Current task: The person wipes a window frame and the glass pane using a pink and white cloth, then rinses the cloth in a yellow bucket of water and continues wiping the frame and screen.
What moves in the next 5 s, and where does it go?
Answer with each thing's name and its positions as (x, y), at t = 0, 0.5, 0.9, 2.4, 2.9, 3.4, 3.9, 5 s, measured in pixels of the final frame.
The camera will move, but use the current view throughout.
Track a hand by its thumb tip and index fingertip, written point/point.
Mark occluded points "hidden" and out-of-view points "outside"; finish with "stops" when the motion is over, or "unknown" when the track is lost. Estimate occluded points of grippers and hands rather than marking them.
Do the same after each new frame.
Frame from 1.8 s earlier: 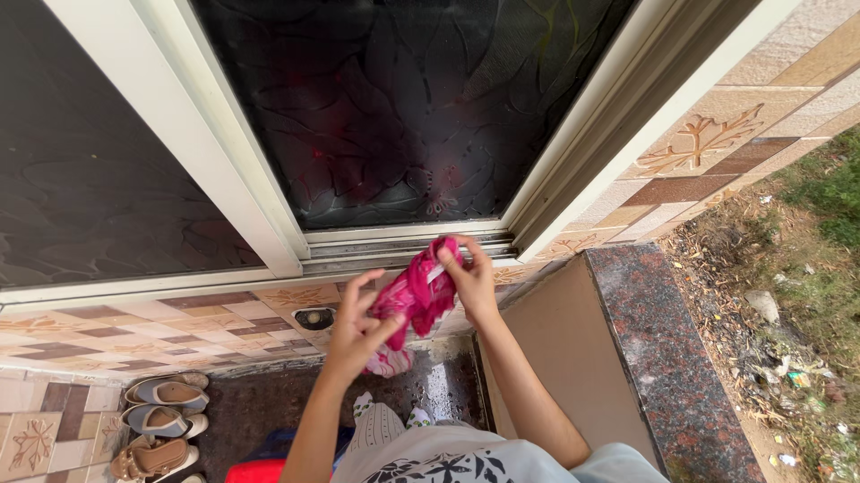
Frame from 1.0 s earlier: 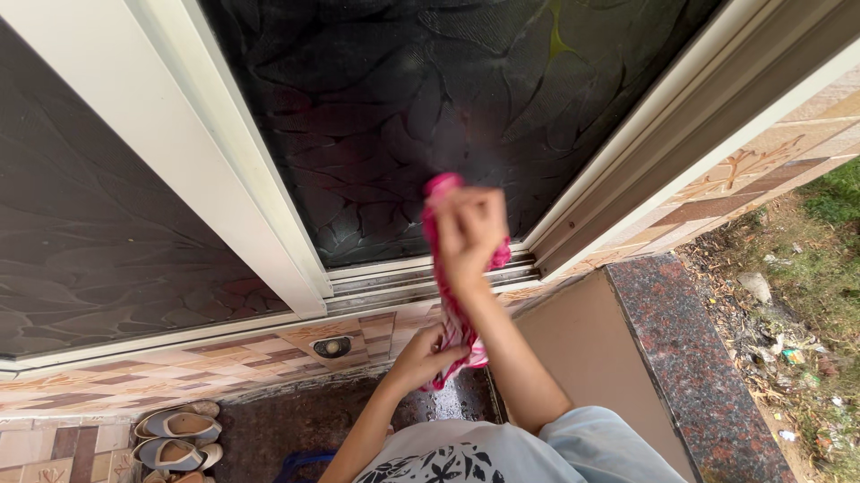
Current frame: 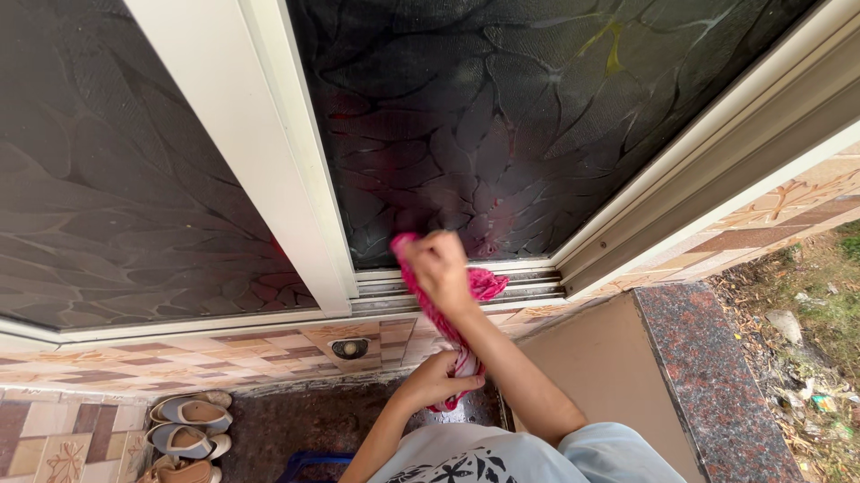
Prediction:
pink and white cloth: (443, 319) (449, 319) (466, 339) (498, 350) (546, 311) (516, 337) (638, 388) (517, 393)
left hand: (481, 383)/(469, 376) (473, 368)/(468, 354) (491, 386)/(486, 376) (507, 414)/(502, 400) (520, 432)/(520, 416) (504, 423)/(505, 411) (526, 389)/(527, 403) (502, 394)/(531, 392)
right hand: (405, 253)/(414, 254) (398, 245)/(387, 233) (433, 279)/(418, 263) (494, 274)/(491, 266) (599, 221)/(612, 211) (549, 268)/(555, 261) (781, 359)/(824, 338) (545, 385)/(529, 369)

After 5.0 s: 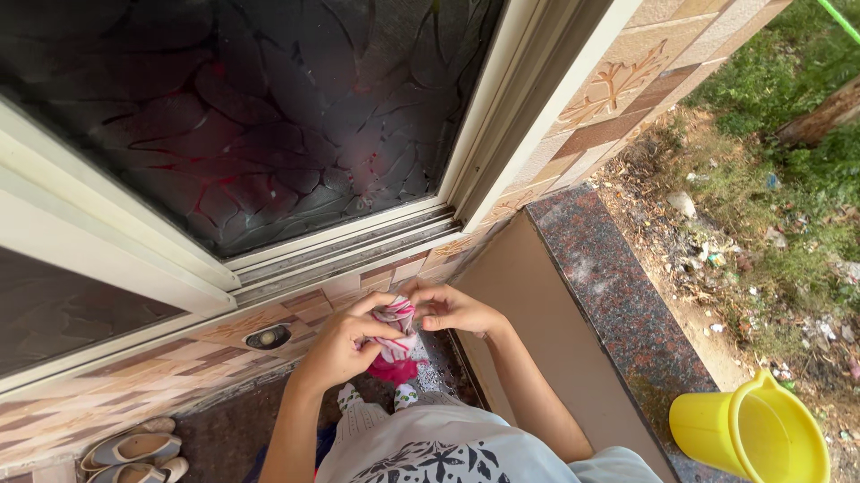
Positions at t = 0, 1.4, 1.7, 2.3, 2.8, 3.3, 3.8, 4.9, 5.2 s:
pink and white cloth: (395, 341) (412, 255) (392, 292) (404, 241) (405, 282) (350, 324) (327, 331) (367, 311) (378, 312)
left hand: (379, 346)/(404, 336) (394, 224)/(424, 224) (388, 256)/(402, 266) (402, 238)/(425, 253) (400, 275)/(417, 282) (343, 307)/(366, 306) (318, 313)/(338, 316) (364, 309)/(388, 310) (375, 319)/(395, 324)
right hand: (421, 326)/(408, 315) (368, 160)/(400, 100) (380, 193)/(416, 167) (423, 156)/(419, 149) (407, 206)/(401, 197) (317, 250)/(299, 233) (258, 273)/(226, 251) (361, 239)/(347, 223) (383, 242)/(377, 222)

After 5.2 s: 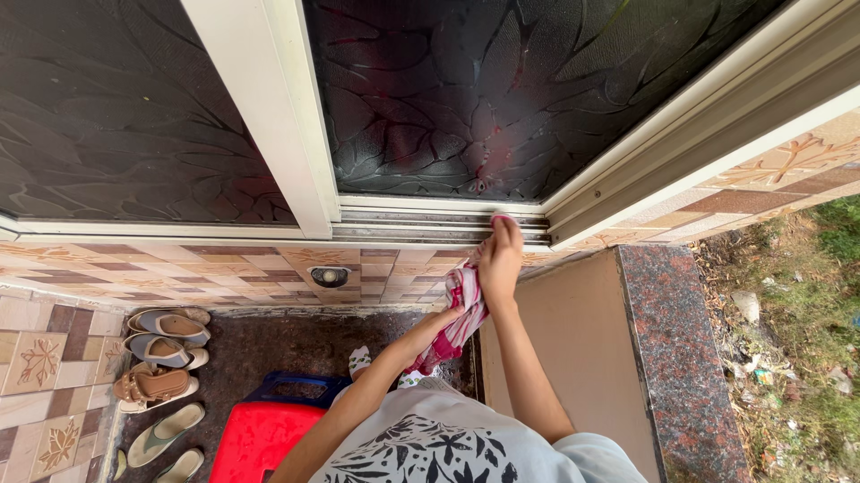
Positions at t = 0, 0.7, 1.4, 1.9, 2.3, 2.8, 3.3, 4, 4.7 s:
pink and white cloth: (464, 302) (371, 304) (440, 304) (495, 298) (494, 299) (443, 304) (386, 314) (413, 327) (482, 316)
left hand: (460, 308)/(469, 319) (366, 304)/(384, 302) (439, 302)/(449, 309) (488, 303)/(494, 317) (489, 303)/(492, 315) (438, 308)/(447, 317) (384, 311)/(402, 314) (412, 318)/(424, 321) (477, 331)/(486, 341)
right hand: (495, 238)/(496, 218) (352, 229)/(342, 207) (441, 236)/(432, 216) (522, 242)/(526, 224) (537, 243)/(544, 223) (475, 248)/(468, 221) (362, 253)/(340, 235) (392, 258)/(375, 240) (508, 265)/(504, 240)

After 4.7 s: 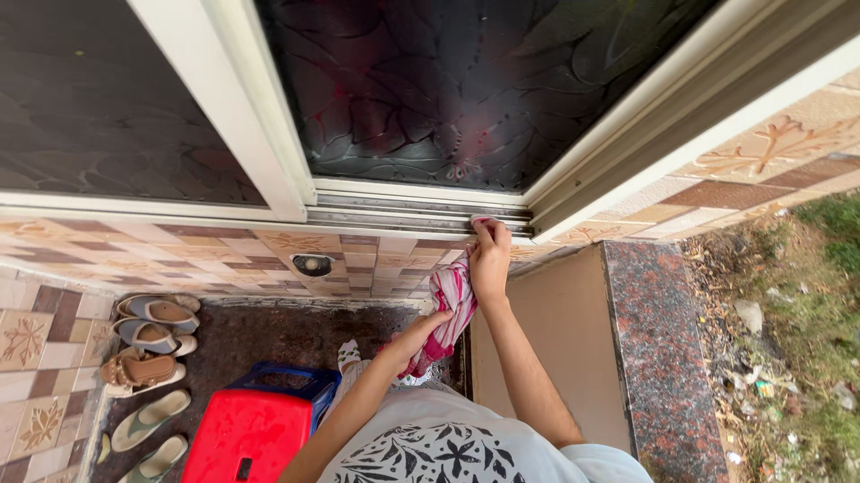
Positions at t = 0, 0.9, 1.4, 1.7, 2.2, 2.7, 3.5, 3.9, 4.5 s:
pink and white cloth: (451, 298) (359, 294) (431, 293) (471, 303) (480, 313) (473, 310) (461, 321) (412, 334) (358, 329)
left hand: (447, 313)/(457, 324) (358, 301)/(374, 303) (427, 298)/(436, 307) (462, 308)/(466, 317) (475, 318)/(478, 337) (465, 315)/(470, 330) (453, 329)/(455, 341) (420, 335)/(426, 337) (363, 326)/(372, 335)
right hand: (480, 246)/(476, 220) (334, 225)/(313, 209) (439, 236)/(428, 213) (501, 250)/(499, 217) (513, 258)/(532, 233) (516, 257)/(528, 228) (496, 277)/(516, 242) (410, 275)/(418, 234) (331, 268)/(324, 226)

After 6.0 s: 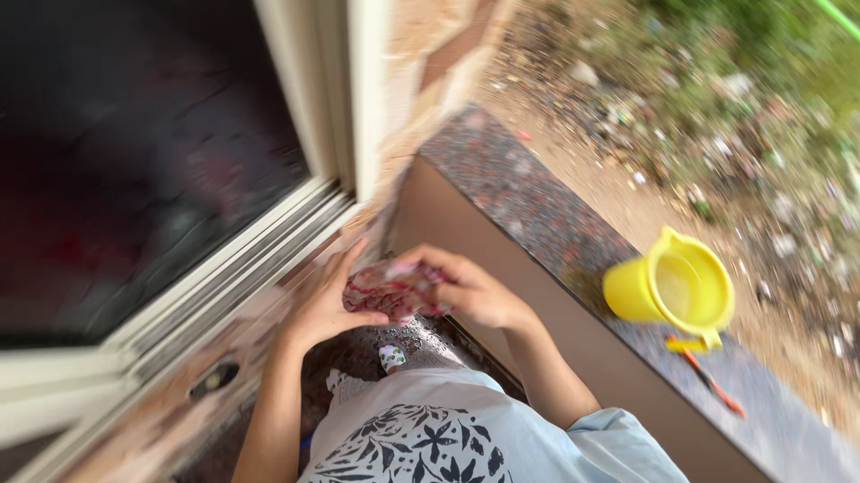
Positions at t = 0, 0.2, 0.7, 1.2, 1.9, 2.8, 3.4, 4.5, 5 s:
pink and white cloth: (392, 290) (435, 297) (606, 272) (615, 277) (634, 276) (630, 269) (639, 258) (622, 252) (609, 260)
small yellow bucket: (672, 286) (672, 286) (672, 286) (672, 286) (672, 286) (672, 286) (672, 286) (674, 234) (665, 230)
left hand: (383, 327)/(358, 242) (425, 334)/(439, 272) (532, 300)/(541, 266) (632, 311)/(631, 253) (611, 332)/(594, 304) (650, 292)/(627, 269) (635, 285)/(628, 258) (630, 225)/(601, 214) (610, 241)/(613, 238)
right hand: (435, 296)/(399, 267) (462, 299)/(434, 269) (729, 247)/(748, 224) (652, 277)/(637, 242) (703, 255)/(700, 235) (641, 278)/(636, 263) (662, 253)/(648, 237) (641, 206)/(640, 226) (619, 213)/(620, 222)

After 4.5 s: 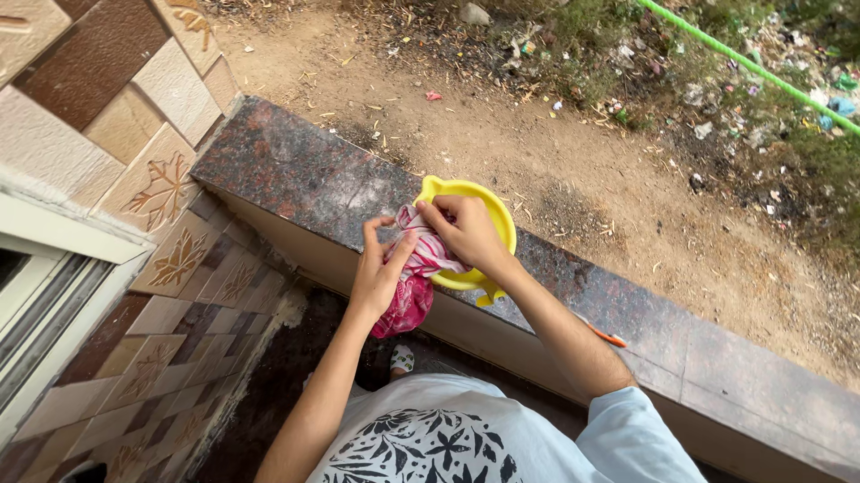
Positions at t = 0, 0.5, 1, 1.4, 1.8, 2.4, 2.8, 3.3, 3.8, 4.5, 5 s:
pink and white cloth: (414, 266) (401, 277) (259, 370) (212, 467) outside outside outside outside outside outside outside
small yellow bucket: (466, 235) (426, 248) (194, 385) outside outside outside stops
left hand: (408, 237)/(394, 222) (403, 253)/(406, 249) (259, 349)/(253, 343) (201, 448)/(196, 443) outside outside outside outside outside outside outside
right hand: (424, 209)/(435, 229) (387, 227)/(402, 232) (202, 348)/(230, 341) (145, 482)/(168, 460) outside outside outside outside outside outside outside

